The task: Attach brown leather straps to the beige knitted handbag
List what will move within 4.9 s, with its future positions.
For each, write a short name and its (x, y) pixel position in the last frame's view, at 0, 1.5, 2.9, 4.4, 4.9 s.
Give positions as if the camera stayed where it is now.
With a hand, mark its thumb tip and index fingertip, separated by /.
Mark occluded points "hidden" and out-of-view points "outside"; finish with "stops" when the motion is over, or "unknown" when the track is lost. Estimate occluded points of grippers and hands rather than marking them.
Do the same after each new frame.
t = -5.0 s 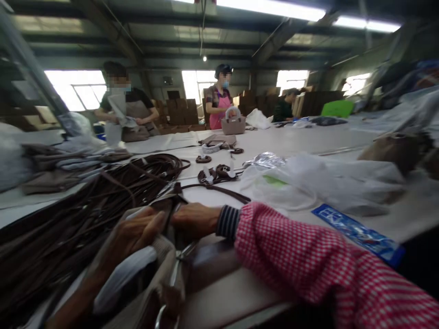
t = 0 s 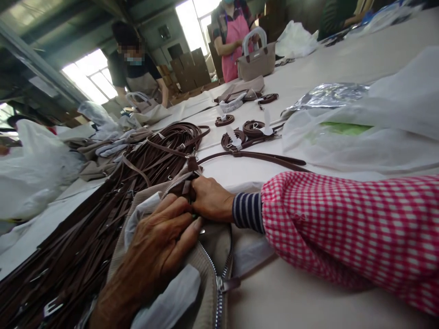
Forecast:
beige knitted handbag: (185, 265) (185, 284) (210, 298) hidden hidden
left hand: (201, 220)/(198, 240) (176, 204)/(159, 240) (205, 198)/(216, 205) unknown
right hand: (191, 208)/(189, 204) (203, 206)/(203, 206) (234, 211)/(236, 217) unknown

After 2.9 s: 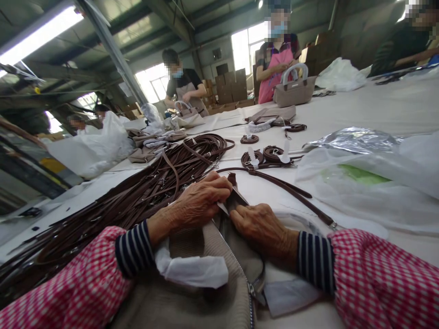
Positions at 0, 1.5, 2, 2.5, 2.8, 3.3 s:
beige knitted handbag: (202, 279) hidden hidden (220, 226) (214, 247) (217, 251)

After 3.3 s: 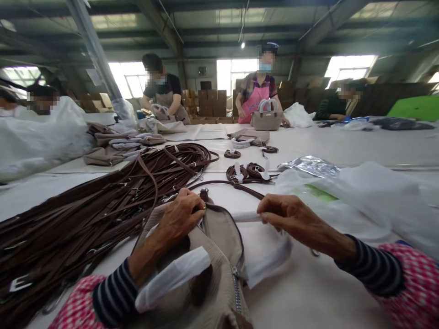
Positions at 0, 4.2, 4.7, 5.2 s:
beige knitted handbag: (202, 272) hidden hidden (207, 250)
right hand: (264, 217)/(262, 221) (367, 270)/(370, 269) unknown

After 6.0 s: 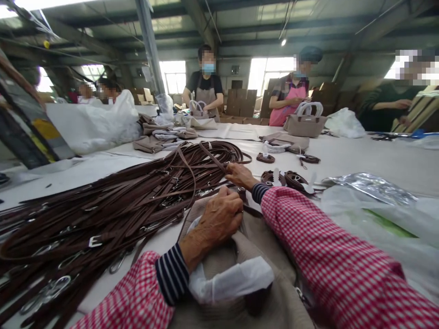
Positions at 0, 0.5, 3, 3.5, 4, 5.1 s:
beige knitted handbag: (240, 270) (234, 284) (207, 213) (226, 218) (231, 270) (226, 280)
long brown leather strap: (214, 158) (213, 165) (216, 168) stops
right hand: (229, 177)/(227, 175) (256, 207)/(255, 205) unknown

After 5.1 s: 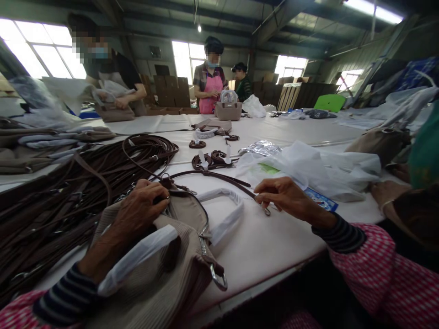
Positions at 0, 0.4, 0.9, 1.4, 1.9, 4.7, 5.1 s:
beige knitted handbag: (161, 260) (161, 265) (168, 265) (163, 269) (166, 273) hidden (150, 279)
coiled brown strap with white tie: (219, 159) (219, 159) (219, 159) (219, 159) (219, 159) (205, 204) (210, 206)
right hand: (255, 198)/(254, 198) (233, 196)/(231, 195) (227, 207)/(227, 209) (221, 201)/(223, 203) (184, 208)/(186, 210) (204, 211)/(210, 212) (242, 201)/(249, 204)

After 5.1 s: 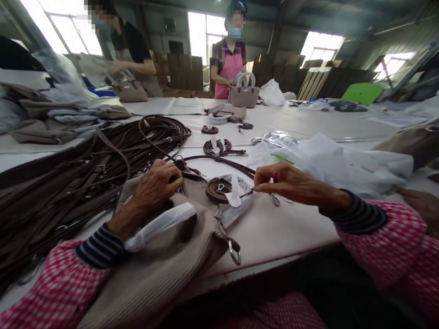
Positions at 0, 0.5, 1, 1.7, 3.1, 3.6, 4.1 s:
beige knitted handbag: (165, 247) (164, 246) (171, 248) (172, 241) (172, 247) (173, 244) (169, 242)
coiled brown strap with white tie: (222, 190) (221, 190) (220, 192) (222, 167) (211, 169) stops
right hand: (254, 189)/(261, 193) (262, 182)/(266, 185) (233, 196)/(234, 200) (224, 173)/(234, 174) (234, 192)/(237, 193) (232, 198)/(235, 201) (223, 194)/(217, 188)

